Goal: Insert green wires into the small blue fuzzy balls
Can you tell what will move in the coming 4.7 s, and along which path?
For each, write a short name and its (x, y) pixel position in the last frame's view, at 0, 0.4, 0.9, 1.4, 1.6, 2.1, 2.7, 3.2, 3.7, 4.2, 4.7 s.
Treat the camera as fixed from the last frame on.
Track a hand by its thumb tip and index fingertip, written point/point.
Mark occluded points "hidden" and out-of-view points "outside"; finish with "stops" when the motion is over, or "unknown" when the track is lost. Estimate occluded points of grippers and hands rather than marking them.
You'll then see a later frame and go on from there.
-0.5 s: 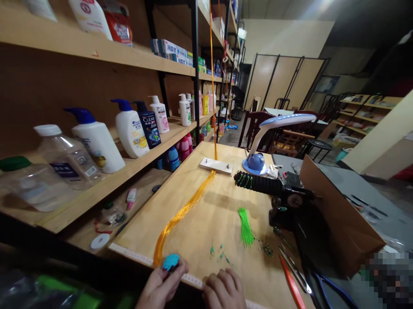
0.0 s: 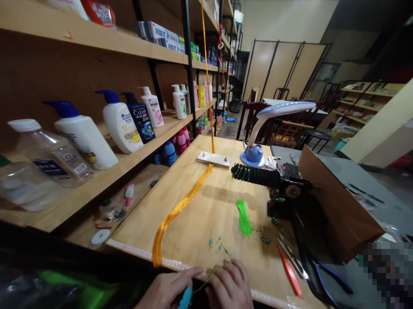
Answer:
small blue fuzzy ball: (186, 298) (180, 291) (180, 285) (181, 281) (180, 281) (201, 232) (236, 206) (239, 207) (239, 206) (234, 206) (234, 206)
thin green wire: (203, 285) (196, 280) (195, 274) (194, 271) (193, 271) (227, 245) (249, 217) (249, 217) (248, 218) (246, 219) (245, 218)
left hand: (182, 301)/(206, 287) (185, 292)/(198, 279) (189, 286)/(196, 279) (190, 282)/(198, 273) (190, 281)/(194, 278) (213, 238)/(213, 236) (248, 210)/(246, 211) (251, 214)/(248, 215) (250, 214)/(248, 216) (245, 212)/(243, 212) (245, 213)/(241, 212)
right hand: (212, 282)/(207, 276) (211, 287)/(201, 274) (197, 277)/(195, 278) (198, 279)/(193, 276) (195, 272)/(195, 279) (239, 246)/(236, 252) (257, 216)/(250, 209) (255, 216)/(247, 207) (247, 215)/(251, 224) (254, 217)/(250, 226) (249, 217)/(246, 226)

